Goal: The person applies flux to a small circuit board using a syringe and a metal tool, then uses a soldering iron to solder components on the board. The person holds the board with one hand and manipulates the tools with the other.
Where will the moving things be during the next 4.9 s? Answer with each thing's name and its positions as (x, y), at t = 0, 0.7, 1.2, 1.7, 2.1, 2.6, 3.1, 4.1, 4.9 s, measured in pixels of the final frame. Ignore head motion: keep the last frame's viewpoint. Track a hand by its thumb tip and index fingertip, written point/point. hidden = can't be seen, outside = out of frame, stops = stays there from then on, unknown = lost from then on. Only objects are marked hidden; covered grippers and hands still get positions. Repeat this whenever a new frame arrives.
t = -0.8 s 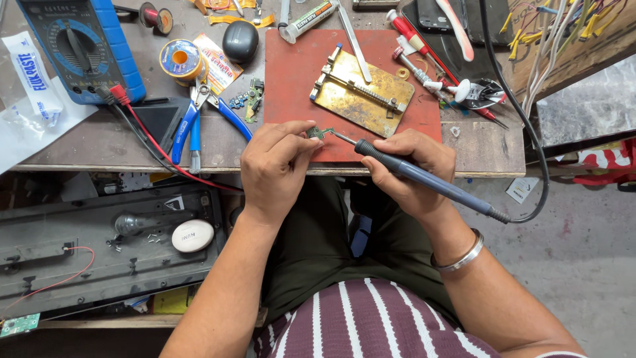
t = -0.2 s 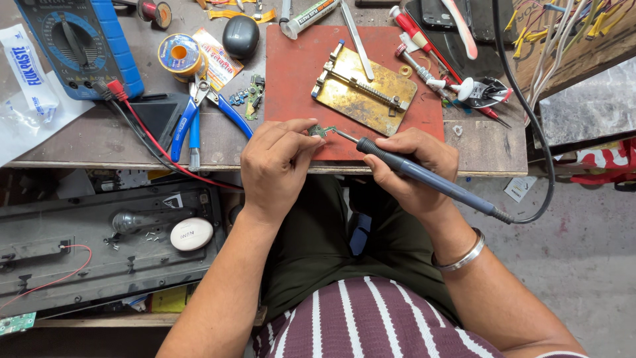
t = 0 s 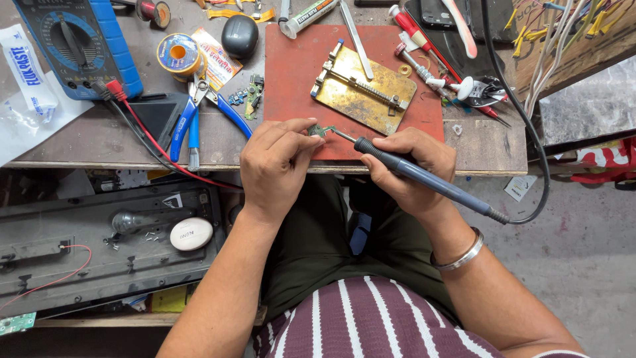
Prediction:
blue-grey soldering iron: (417, 173) (416, 174) (417, 173) (418, 170) (452, 120) outside outside outside outside
right hand: (366, 156)/(380, 143) (365, 156)/(379, 144) (364, 156)/(377, 143) (372, 155)/(385, 141) (413, 113)/(428, 90) outside outside outside unknown

